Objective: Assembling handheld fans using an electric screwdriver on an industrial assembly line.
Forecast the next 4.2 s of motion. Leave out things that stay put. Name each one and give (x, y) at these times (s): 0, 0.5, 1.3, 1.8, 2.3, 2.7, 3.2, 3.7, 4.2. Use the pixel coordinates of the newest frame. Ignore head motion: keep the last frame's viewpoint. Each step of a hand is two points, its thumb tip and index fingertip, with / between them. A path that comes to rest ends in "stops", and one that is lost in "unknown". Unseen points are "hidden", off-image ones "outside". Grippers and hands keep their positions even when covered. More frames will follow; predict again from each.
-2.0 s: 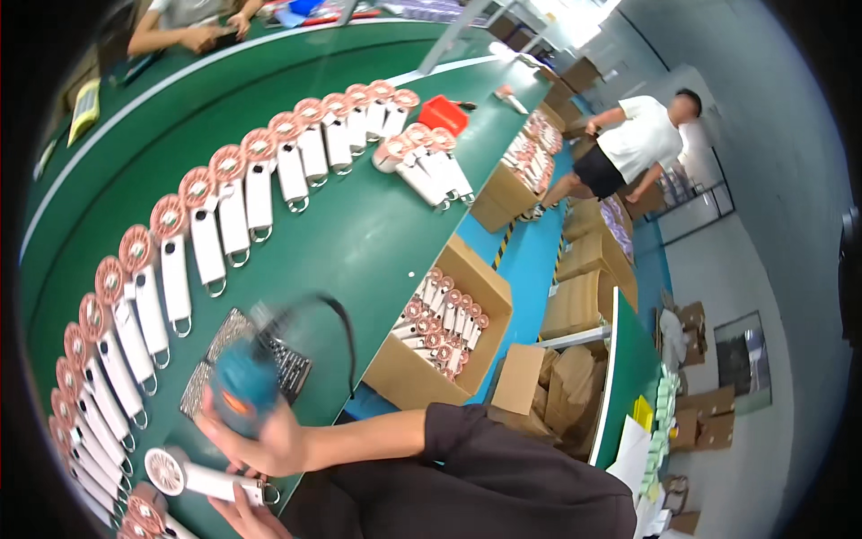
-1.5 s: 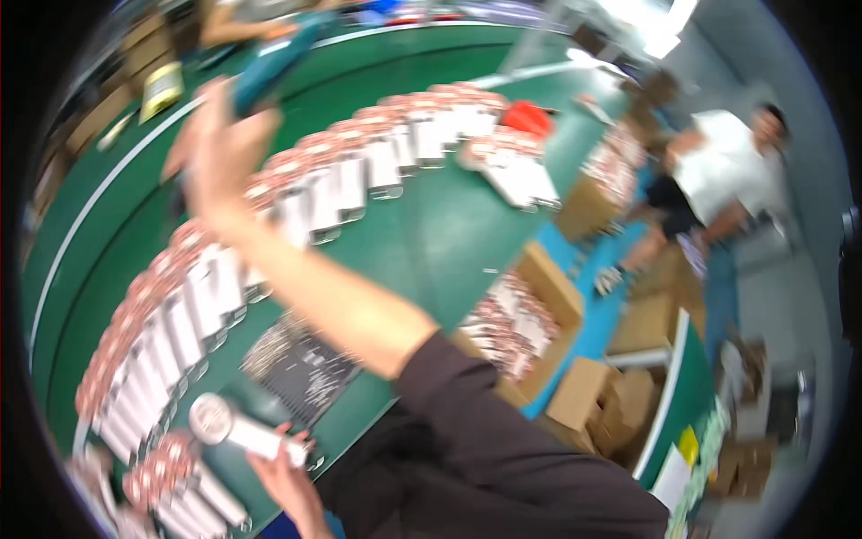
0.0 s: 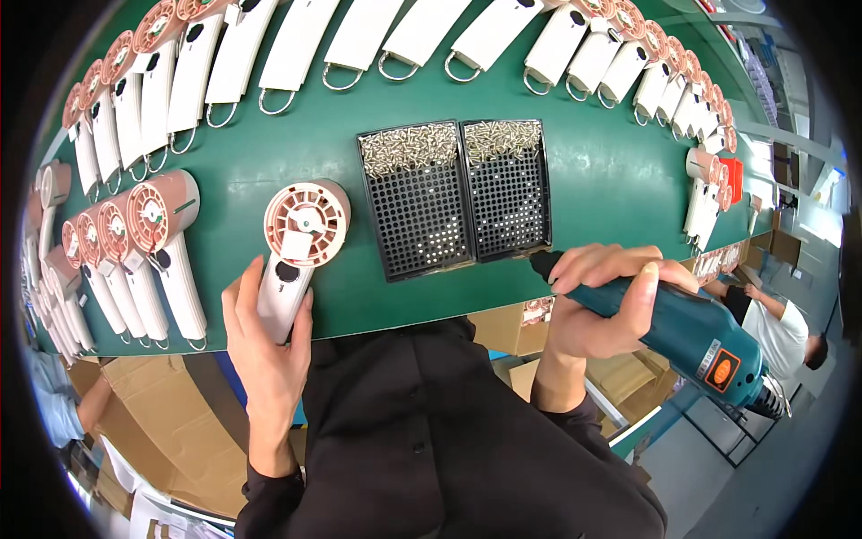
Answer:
teal electric screwdriver: (669, 326) (668, 329) (425, 495) (423, 519) (413, 478) (653, 359) (664, 310) (667, 335) (340, 495)
white and pink handheld fan: (291, 269) (310, 266) (328, 287) (333, 276) (311, 281) (319, 293) (315, 295) (318, 296) (325, 293)
left hand: (300, 298)/(254, 258) (309, 304)/(283, 239) (319, 334)/(331, 282) (324, 337)/(329, 281) (311, 339)/(298, 292) (311, 337)/(313, 283) (305, 338)/(307, 289) (303, 342)/(316, 295) (308, 340)/(327, 290)
right hand: (652, 272)/(658, 261) (680, 290)/(666, 276) outside/(433, 481) (318, 401)/(333, 394) (314, 419)/(329, 400) (646, 306)/(658, 284) (652, 260)/(661, 244) (684, 301)/(682, 275) outside/(279, 497)

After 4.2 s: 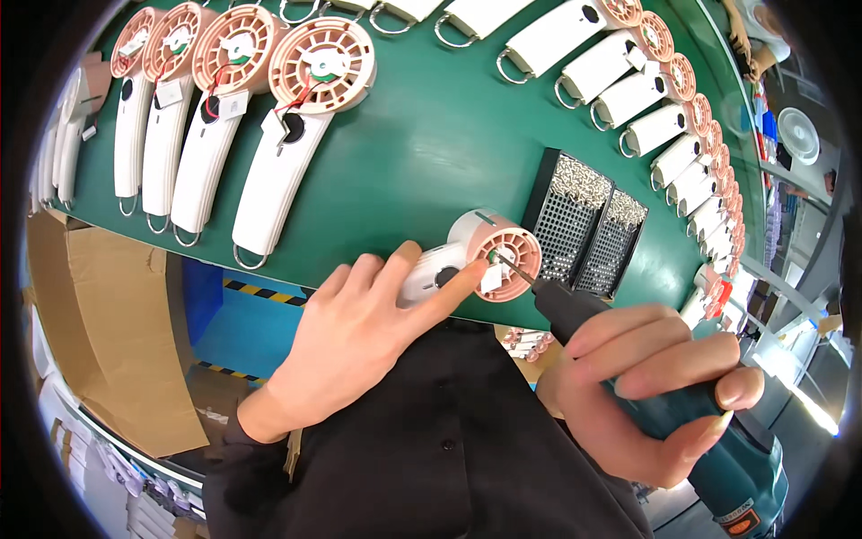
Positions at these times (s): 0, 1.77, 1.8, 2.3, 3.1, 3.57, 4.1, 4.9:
teal electric screwdriver: (687, 420) (696, 379) (697, 380) (698, 378) (702, 366) (698, 366) (716, 436) (704, 377)
white and pink handheld fan: (458, 265) (476, 257) (476, 258) (475, 253) (473, 255) (477, 250) (472, 257) (465, 259)
left hand: (401, 304)/(470, 265) (401, 298)/(450, 237) (402, 298)/(452, 237) (401, 298)/(449, 236) (399, 298)/(446, 239) (417, 299)/(466, 249) (418, 302)/(484, 249) (411, 309)/(470, 259)
right hand: (710, 458)/(745, 385) (703, 364)/(712, 345) (705, 365)/(713, 345) (705, 365)/(711, 344) (702, 332)/(701, 323) (696, 327)/(696, 323) (724, 445)/(746, 401) (662, 317)/(674, 291)

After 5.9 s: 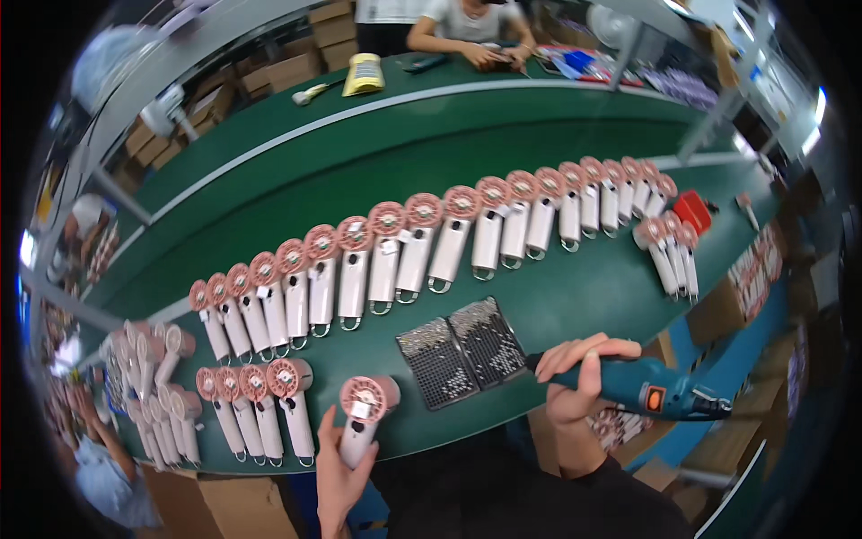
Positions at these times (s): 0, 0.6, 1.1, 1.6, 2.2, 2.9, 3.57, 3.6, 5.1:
teal electric screwdriver: (626, 383) (697, 443) (707, 445) (667, 386) (551, 354) (572, 369) (552, 369) (548, 366) (499, 388)
white and pink handheld fan: (361, 420) (610, 292) (640, 263) (645, 256) stops
white and pink handheld fan: (187, 426) (187, 426) (187, 426) (187, 426) (187, 426) (186, 432) (384, 410) (382, 407) (374, 384)
left hand: (378, 449)/(335, 407) (605, 315)/(609, 269) (636, 275)/(623, 228) (570, 320)/(566, 295) (272, 430)/(264, 421) (204, 442)/(190, 445) (402, 421)/(395, 415) (401, 419)/(393, 413) (405, 411)/(392, 390)
right hand: (586, 354)/(602, 346) (694, 415)/(699, 408) (702, 419)/(707, 414) (648, 366)/(649, 354) (522, 335)/(519, 326) (539, 350)/(542, 342) (513, 353)/(521, 343) (513, 353)/(523, 340) (497, 374)/(492, 352)

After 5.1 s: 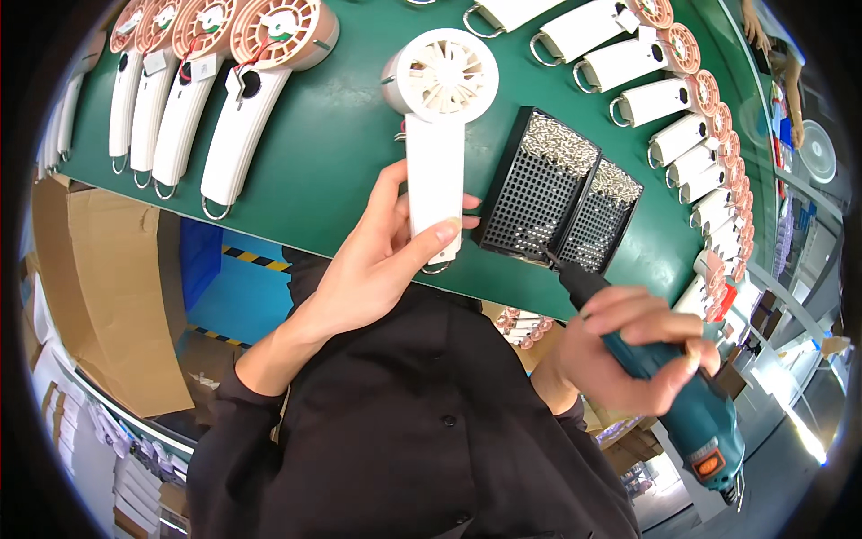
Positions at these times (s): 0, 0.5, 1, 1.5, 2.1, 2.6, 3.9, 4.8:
teal electric screwdriver: (669, 384) (600, 425) (587, 436) (687, 413) (700, 351) (704, 398) (613, 451) (598, 464)
white and pink handheld fan: (436, 141) (436, 142) (445, 144) (419, 139) (400, 187) (399, 205) (426, 206) (407, 217)
left hand: (452, 222)/(442, 164) (453, 222)/(441, 163) (455, 223)/(446, 167) (402, 228)/(381, 175) (364, 227)/(359, 158) (361, 250)/(395, 187) (377, 263)/(446, 215) (370, 264)/(398, 190)
right hand: (688, 374)/(700, 340) (593, 447)/(632, 390) (543, 413)/(596, 370) (687, 390)/(702, 371) (697, 296)/(696, 298) (700, 347)/(706, 342) (486, 349)/(572, 328) (538, 412)/(605, 403)

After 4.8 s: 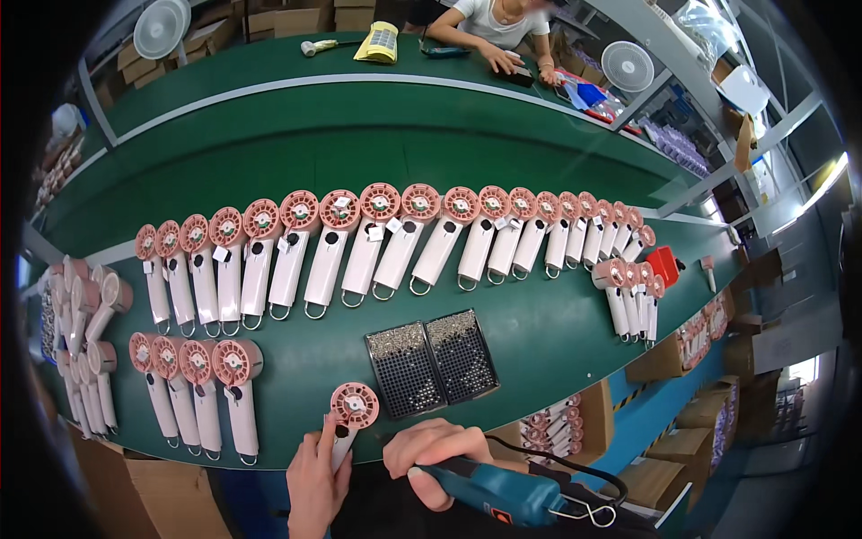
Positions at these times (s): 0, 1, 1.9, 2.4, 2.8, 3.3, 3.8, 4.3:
teal electric screwdriver: (488, 488) (545, 425) (542, 382) (559, 373) (554, 376) (561, 388) (404, 441) (418, 414)
left hand: (349, 460)/(332, 415) (338, 457)/(332, 411) (340, 459)/(350, 417) (341, 458)/(341, 421) (341, 458)/(342, 418) (346, 458)/(352, 424) (342, 456)/(357, 419) (350, 459)/(360, 422)
right hand: (410, 474)/(426, 452) (471, 423)/(495, 395) (526, 358)/(526, 347) (539, 349)/(546, 339) (530, 356)/(538, 345) (565, 367)/(552, 349) (419, 445)/(394, 407) (377, 403)/(395, 386)

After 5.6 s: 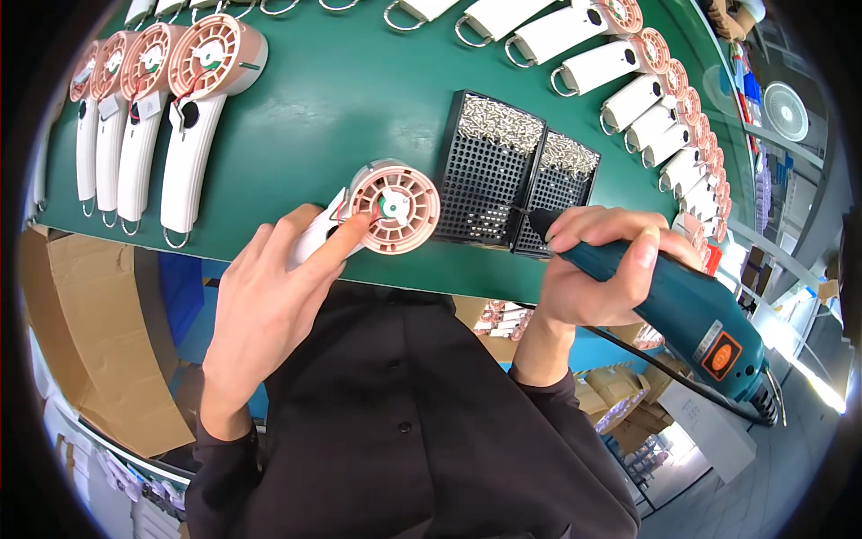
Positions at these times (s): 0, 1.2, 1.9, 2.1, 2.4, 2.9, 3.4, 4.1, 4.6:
teal electric screwdriver: (667, 296) (515, 370) (604, 451) (599, 447) (589, 440) (599, 423) (639, 367) (663, 306) (669, 320)
white and pink handheld fan: (353, 222) (362, 229) (428, 217) (618, 258) (642, 233) (655, 242) hidden hidden hidden
left hand: (328, 267)/(360, 217) (334, 275)/(378, 222) (395, 260)/(452, 191) (574, 275)/(635, 257) (621, 251)/(651, 228) (643, 257)/(655, 228) (569, 195)/(575, 161) (101, 144)/(84, 146) (52, 167)/(68, 142)
right hand: (654, 238)/(661, 228) (417, 241)/(462, 195) (591, 419)/(609, 404) (603, 412)/(613, 406) (600, 403)/(609, 406) (610, 390)/(617, 393) (647, 336)/(655, 324) (678, 284)/(663, 279) (728, 338)/(711, 327)

